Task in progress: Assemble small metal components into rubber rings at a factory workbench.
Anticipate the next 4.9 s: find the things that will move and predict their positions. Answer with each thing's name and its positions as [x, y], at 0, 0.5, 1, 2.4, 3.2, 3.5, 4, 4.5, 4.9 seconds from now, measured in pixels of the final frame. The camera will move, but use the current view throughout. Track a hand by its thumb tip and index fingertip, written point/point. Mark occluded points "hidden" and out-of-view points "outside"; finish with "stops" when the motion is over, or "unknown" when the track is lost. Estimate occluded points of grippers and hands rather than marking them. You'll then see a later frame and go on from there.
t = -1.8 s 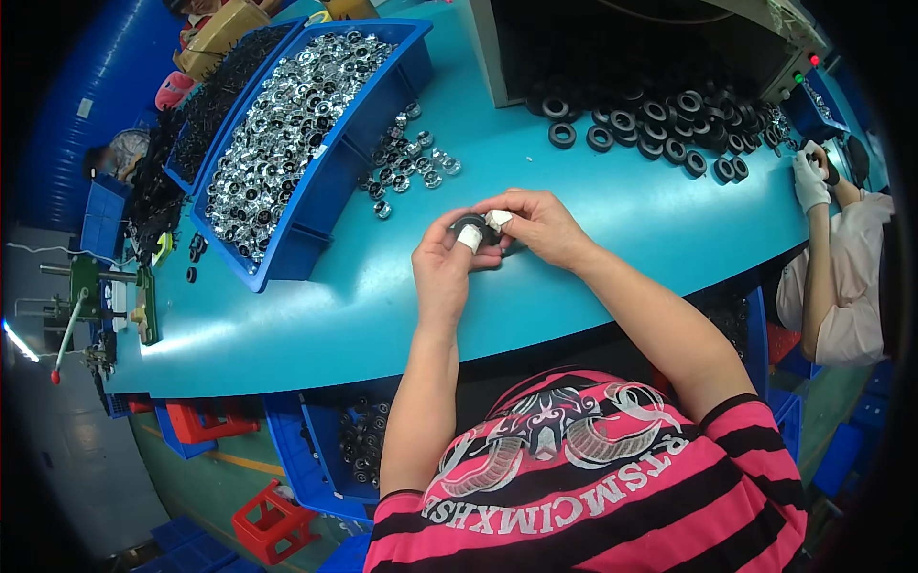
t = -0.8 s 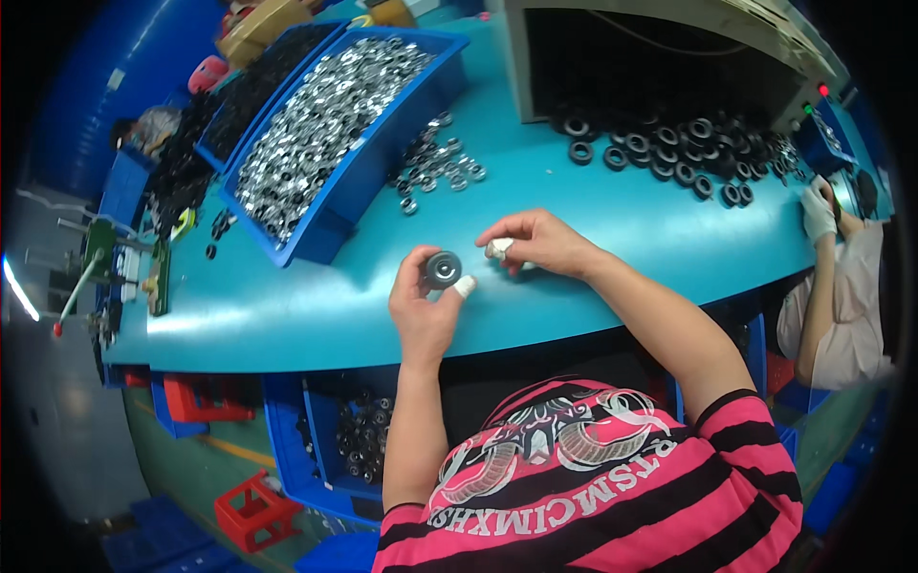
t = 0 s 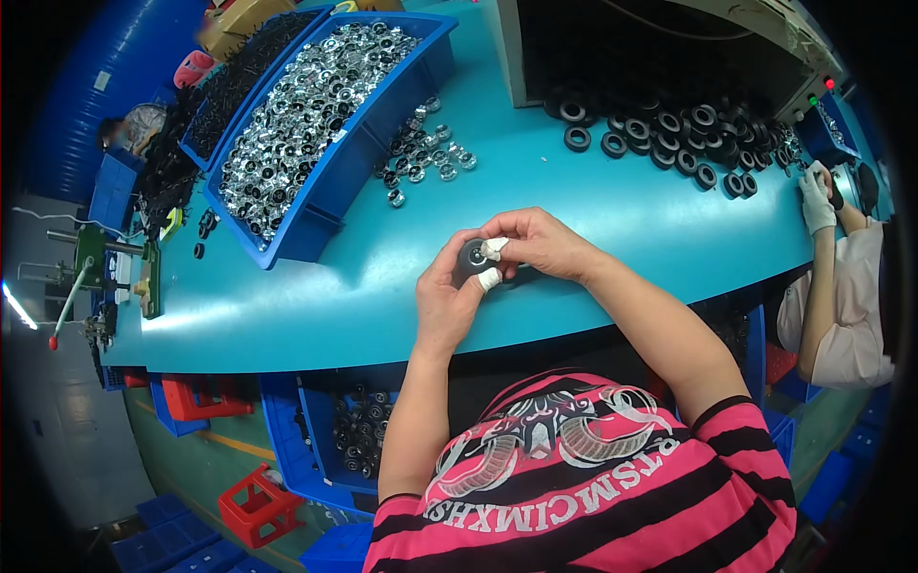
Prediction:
black rubber ring with metal hub: [476, 256] [464, 255] [446, 271] hidden hidden hidden hidden hidden hidden
black rubber ring: [572, 112] [572, 112] [572, 112] [459, 253] [442, 246] [447, 243] [449, 244] [462, 244] [464, 241]
shiny metal hub: [468, 160] [468, 160] [468, 160] [468, 169] [480, 228] [480, 226] [479, 229] stops
left hand: [498, 270]/[486, 233] [484, 258]/[462, 234] [452, 295]/[431, 264] [461, 275]/[443, 238] [408, 249]/[444, 230] [412, 245]/[444, 224] [413, 241]/[449, 237] [431, 233]/[466, 230] [436, 230]/[465, 220]
right hand: [492, 250]/[476, 246] [491, 236]/[469, 234] [491, 241]/[475, 243] [471, 182]/[457, 164] [486, 247]/[468, 224] stops

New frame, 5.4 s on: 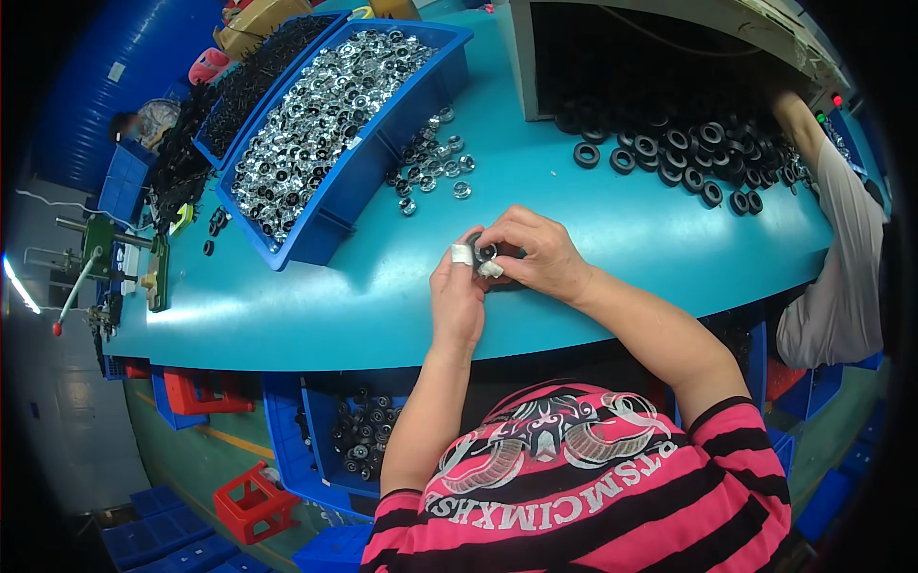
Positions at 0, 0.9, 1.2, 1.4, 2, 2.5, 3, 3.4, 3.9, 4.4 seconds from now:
left hand: [465, 244]/[481, 232] [470, 247]/[469, 233] [478, 251]/[472, 223] [484, 258]/[477, 223] [493, 260]/[475, 221] [484, 254]/[478, 239] [483, 252]/[477, 237] [494, 256]/[472, 221] [483, 252]/[471, 238] [496, 260]/[474, 227]
right hand: [498, 261]/[484, 243] [488, 261]/[478, 245] [488, 245]/[480, 230] [491, 248]/[484, 238] [493, 246]/[480, 233] [493, 242]/[483, 235] [495, 244]/[484, 237] [493, 228]/[481, 226] [495, 238]/[485, 233] [497, 235]/[483, 225]

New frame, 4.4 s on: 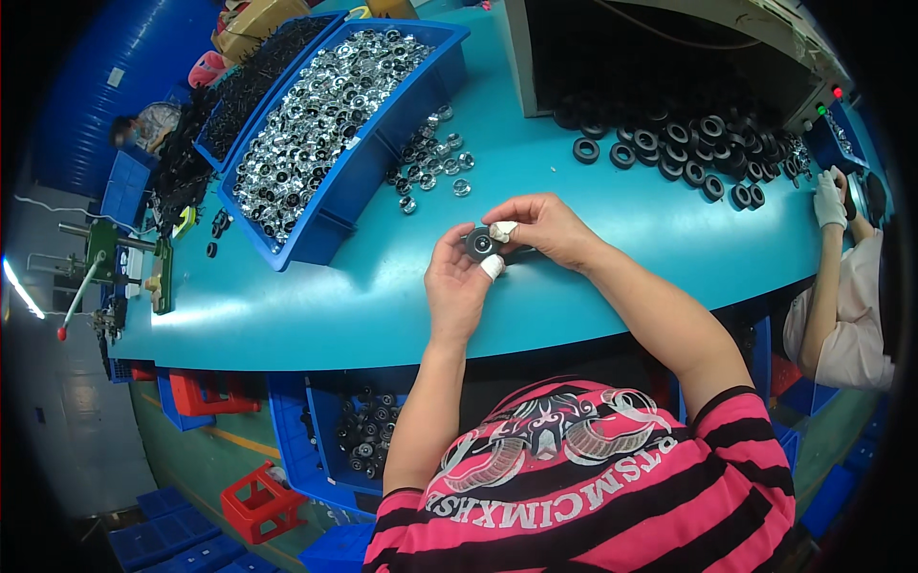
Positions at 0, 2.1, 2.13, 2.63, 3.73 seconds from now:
black rubber ring: hidden [470, 277] [467, 274] [445, 270] [459, 254]
shiny metal hub: [462, 188] [462, 188] [462, 188] [478, 197] [476, 250]
left hand: [497, 258]/[474, 225] [495, 286]/[471, 252] [492, 286]/[467, 253] [440, 278]/[449, 249] [451, 260]/[458, 230]
right hand: [497, 232]/[483, 223] [481, 256]/[461, 228] [478, 243]/[461, 219] [481, 209]/[468, 189] [491, 256]/[471, 242]

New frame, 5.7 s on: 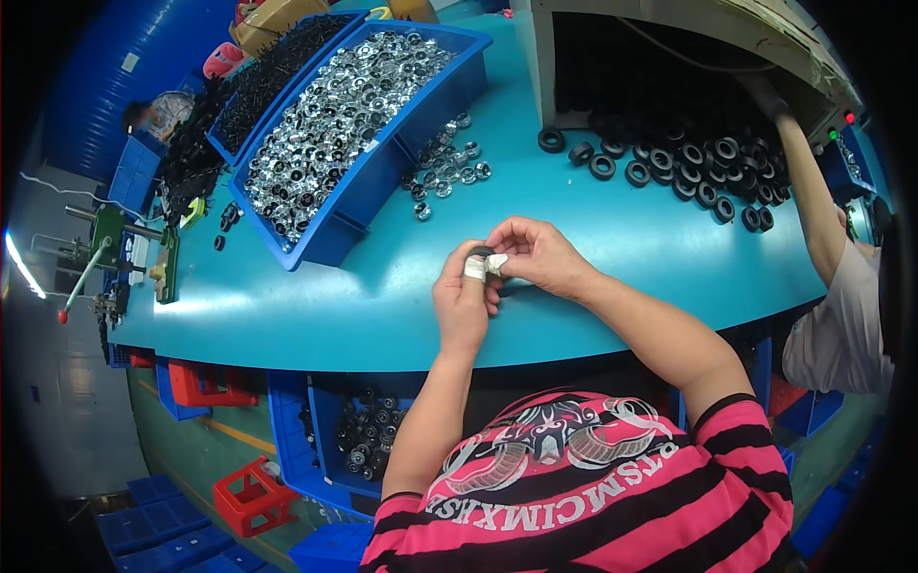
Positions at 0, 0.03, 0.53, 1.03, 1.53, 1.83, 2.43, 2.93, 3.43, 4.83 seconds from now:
black rubber ring: [551, 140] [551, 140] [551, 140] [551, 140] [551, 140] [551, 140] [555, 138] [479, 251] [447, 286] [471, 268]
shiny metal hub: [483, 170] [483, 170] [483, 170] [483, 170] [483, 170] [483, 170] [483, 170] [483, 170] [490, 173] [486, 268]
left hand: [478, 260]/[478, 241] [482, 261]/[480, 240] [502, 273]/[485, 234] [503, 270]/[481, 230] [502, 270]/[482, 230] [503, 272]/[485, 234] [338, 447]/[316, 433] [481, 279]/[460, 242] [472, 301]/[438, 272] [469, 266]/[475, 243]
right hand: [494, 266]/[484, 246] [495, 265]/[485, 245] [501, 261]/[492, 244] [497, 260]/[495, 247] [496, 257]/[494, 244] [500, 246]/[490, 240] [560, 150]/[565, 128] [495, 270]/[472, 220] [493, 187]/[478, 166] [497, 278]/[485, 257]

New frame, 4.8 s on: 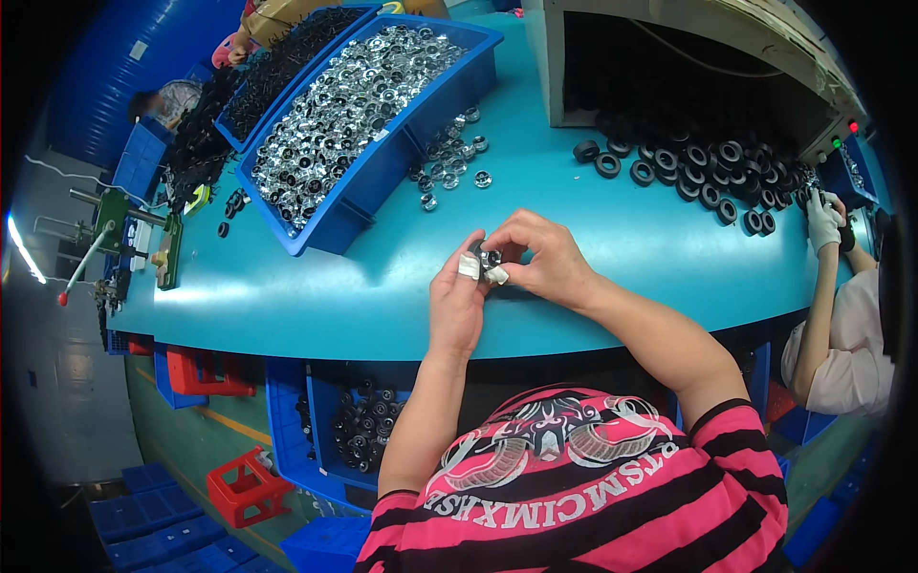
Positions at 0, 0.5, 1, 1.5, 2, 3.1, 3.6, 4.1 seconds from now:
black rubber ring: [475, 259] [469, 259] [473, 256] [474, 257] [480, 253] [499, 248] [487, 250] [442, 293]
shiny metal hub: [491, 259] hidden hidden hidden [480, 253] hidden [488, 250] [441, 291]
left hand: [474, 257]/[480, 235] [474, 258]/[473, 242] [476, 251]/[475, 234] [480, 252]/[480, 235] [491, 267]/[479, 224] [497, 259]/[490, 224] [503, 262]/[484, 222] [454, 302]/[429, 270]
right hand: [501, 270]/[490, 248] [495, 271]/[481, 243] [490, 276]/[477, 250] [497, 270]/[480, 249] [497, 257]/[482, 242] [503, 254]/[498, 239] [502, 247]/[487, 237] [524, 223]/[515, 212]

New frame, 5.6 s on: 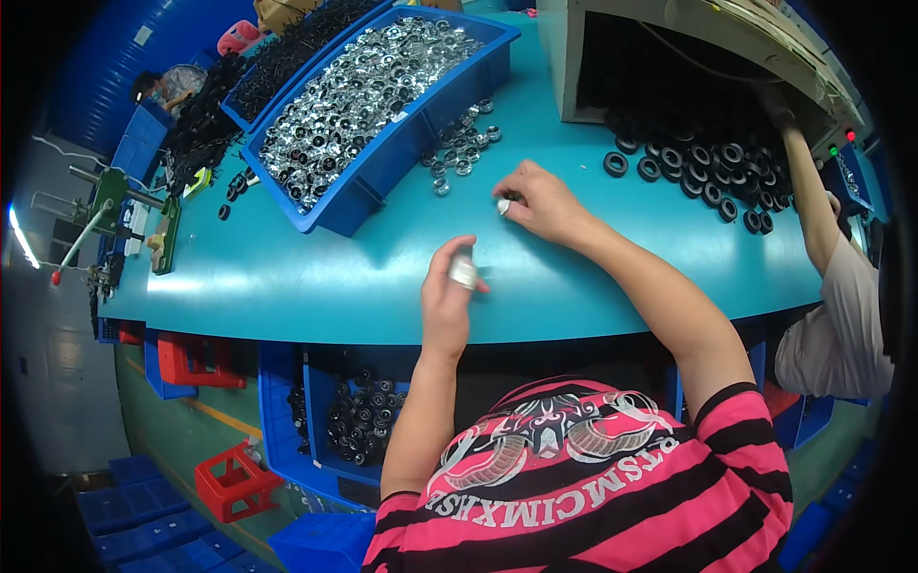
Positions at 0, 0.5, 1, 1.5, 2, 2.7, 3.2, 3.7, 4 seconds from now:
black rubber ring: [465, 265] [462, 254] [473, 243] [478, 243] [481, 242] [479, 240] [476, 237] [480, 231] [491, 238]
shiny metal hub: [508, 196] [497, 231] [499, 234] [487, 240] hidden hidden hidden [484, 228] [496, 235]
left hand: [469, 264]/[474, 241] [432, 248]/[465, 232] [447, 234]/[468, 234] [452, 236]/[482, 226] [477, 239]/[484, 224] [487, 237]/[481, 223] [482, 231]/[481, 217] [494, 242]/[475, 205] [501, 251]/[482, 212]
right hand: [508, 208]/[499, 196] [507, 241]/[486, 227] [507, 248]/[493, 222] [498, 259]/[487, 234] [495, 256]/[485, 226] [500, 249]/[484, 223] [494, 245]/[483, 223] [500, 235]/[486, 221] [500, 236]/[493, 229]

